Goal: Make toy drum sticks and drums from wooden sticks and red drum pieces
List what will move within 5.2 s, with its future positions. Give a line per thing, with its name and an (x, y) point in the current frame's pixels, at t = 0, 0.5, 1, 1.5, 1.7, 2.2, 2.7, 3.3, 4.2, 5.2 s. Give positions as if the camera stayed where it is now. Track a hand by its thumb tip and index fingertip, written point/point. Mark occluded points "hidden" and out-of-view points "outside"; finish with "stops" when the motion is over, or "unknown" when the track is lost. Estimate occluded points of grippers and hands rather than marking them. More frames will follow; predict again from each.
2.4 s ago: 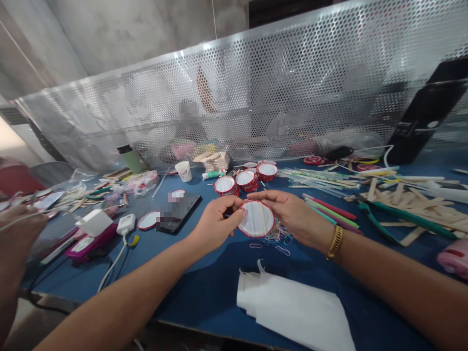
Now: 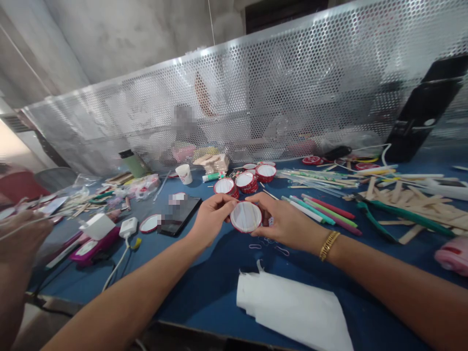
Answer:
white drum disc with red rim: (246, 216) (246, 214) (246, 214) (245, 214) (243, 211) (244, 212) (243, 212) (248, 215) (278, 175) (282, 178)
pile of colorful rubber bands: (269, 234) (269, 234) (269, 234) (269, 234) (269, 234) (269, 234) (269, 234) (269, 234) (269, 234) (281, 220)
left hand: (240, 202)/(238, 206) (243, 201)/(245, 205) (243, 201)/(245, 205) (243, 201)/(245, 205) (240, 199)/(242, 203) (241, 200)/(243, 202) (240, 200)/(243, 202) (247, 206)/(248, 206) (245, 213)/(244, 195) (290, 231)/(291, 203)
right hand: (253, 233)/(246, 205) (253, 233)/(250, 201) (251, 234)/(252, 202) (251, 234)/(251, 202) (254, 232)/(245, 200) (256, 226)/(245, 202) (256, 226)/(246, 203) (256, 214)/(261, 217) (285, 176)/(284, 176) (289, 179)/(287, 179)

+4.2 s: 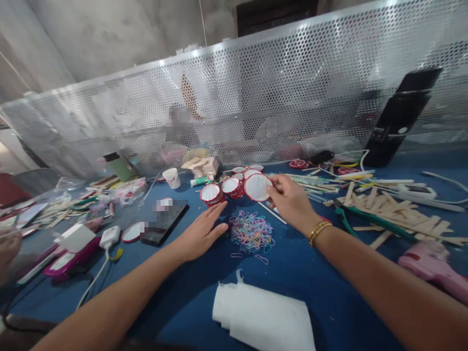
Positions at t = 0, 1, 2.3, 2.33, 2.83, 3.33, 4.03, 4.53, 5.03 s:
white drum disc with red rim: (258, 187) (264, 188) (252, 207) stops
pile of colorful rubber bands: (250, 231) (260, 233) (253, 257) stops
left hand: (226, 224)/(228, 204) (270, 242)/(273, 212) (238, 222)/(237, 226) (238, 221)/(237, 225) (233, 214)/(237, 216) (236, 211)/(236, 218) unknown
right hand: (267, 187)/(266, 185) (271, 188)/(270, 188) (262, 201)/(261, 196) (261, 202)/(260, 198) (239, 228)/(243, 228) (250, 206)/(252, 212) (259, 207)/(256, 209) (256, 206)/(254, 208) (249, 221)/(248, 223)

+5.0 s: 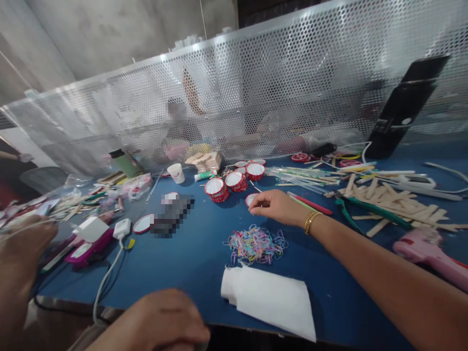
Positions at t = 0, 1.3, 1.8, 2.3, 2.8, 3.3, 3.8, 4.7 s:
left hand: (170, 315)/(192, 322) (232, 238)/(244, 212) (234, 234)/(243, 233) (235, 237)/(244, 238) (235, 237)/(245, 239) (236, 239)/(245, 241) (236, 240)/(245, 242) (231, 226)/(238, 222)
right hand: (251, 211)/(251, 213) (289, 179)/(287, 183) (328, 191)/(330, 187) (327, 191)/(330, 190) (328, 185)/(322, 188) (320, 188)/(326, 183) (320, 182)/(317, 186) (284, 160)/(286, 166)

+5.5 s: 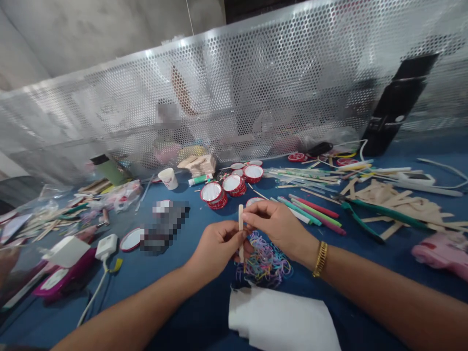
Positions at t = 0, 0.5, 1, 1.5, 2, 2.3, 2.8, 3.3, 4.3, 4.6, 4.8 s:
flat wooden craft stick: (241, 233) (247, 240) (247, 237) (241, 231) (233, 227) (232, 227) (235, 229) (227, 221) (239, 209) (230, 218) (227, 222)
left hand: (254, 232)/(250, 243) (252, 239)/(253, 258) (257, 238)/(258, 260) (246, 227)/(254, 233) (235, 221)/(233, 240) (236, 220)/(229, 241) (235, 221)/(231, 242) (230, 216)/(234, 228) (228, 209)/(231, 218) (227, 209)/(229, 202) (221, 204)/(227, 203)
right hand: (241, 216)/(243, 221) (249, 224)/(252, 231) (252, 222)/(257, 230) (250, 209)/(253, 214) (257, 200)/(260, 208) (257, 201)/(261, 206) (266, 193)/(274, 203) (278, 187)/(274, 176) (256, 206)/(254, 214) (245, 234)/(245, 239) (240, 245)/(242, 234)

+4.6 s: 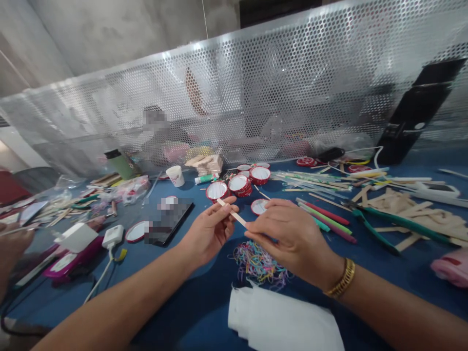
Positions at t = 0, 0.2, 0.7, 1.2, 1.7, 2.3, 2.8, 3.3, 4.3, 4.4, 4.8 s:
flat wooden craft stick: (234, 214) (231, 219) (228, 220) (225, 219) (234, 215) (251, 215) (257, 217) (255, 214) (253, 212) (253, 212) (250, 217)
folded white cloth: (284, 319) (284, 319) (266, 323) (242, 320) (246, 314) stops
left hand: (232, 206)/(234, 199) (227, 201)/(232, 200) (228, 202)/(234, 204) (228, 203)/(235, 205) (239, 211)/(242, 226) (245, 220)/(242, 239) (252, 229)/(243, 245) (249, 225)/(241, 224) (244, 217)/(239, 233) (246, 220)/(243, 232) (252, 225)/(259, 229)
right hand: (249, 231)/(249, 237) (243, 243)/(246, 232) outside/(254, 310) outside/(230, 315) (254, 217)/(250, 206) (265, 198)/(269, 209) (268, 194)/(277, 211) (265, 196)/(272, 211) (265, 197)/(265, 204) (265, 198)/(264, 202) (269, 196)/(263, 187)

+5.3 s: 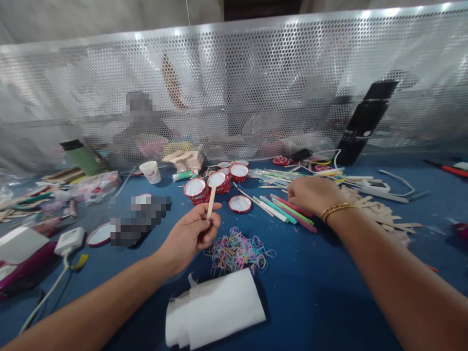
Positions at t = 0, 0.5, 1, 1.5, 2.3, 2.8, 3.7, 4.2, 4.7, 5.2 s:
flat wooden craft stick: (211, 206) (211, 208) (209, 219) (206, 229) (197, 225) (192, 207) (208, 223) (217, 232) (219, 236) (219, 236)
light green marker: (293, 212) (293, 211) (249, 219) (233, 230) (235, 221) (252, 193) (213, 196) (222, 227) (215, 233) (214, 233)
left hand: (216, 223)/(221, 208) (211, 235)/(220, 210) (215, 209)/(222, 217) (221, 219)/(213, 239) (223, 219)/(215, 238) (208, 204)/(212, 217) (214, 213)/(224, 224) (228, 230)/(223, 246) (230, 233)/(227, 248) (231, 233)/(226, 249)
right hand: (295, 199)/(295, 204) (292, 206)/(293, 206) (252, 219)/(257, 221) (231, 232)/(238, 236) (216, 232)/(221, 230) (245, 205)/(250, 209) (251, 199)/(232, 199) (242, 217)/(228, 214) (235, 225)/(234, 228) (235, 227)/(234, 228)

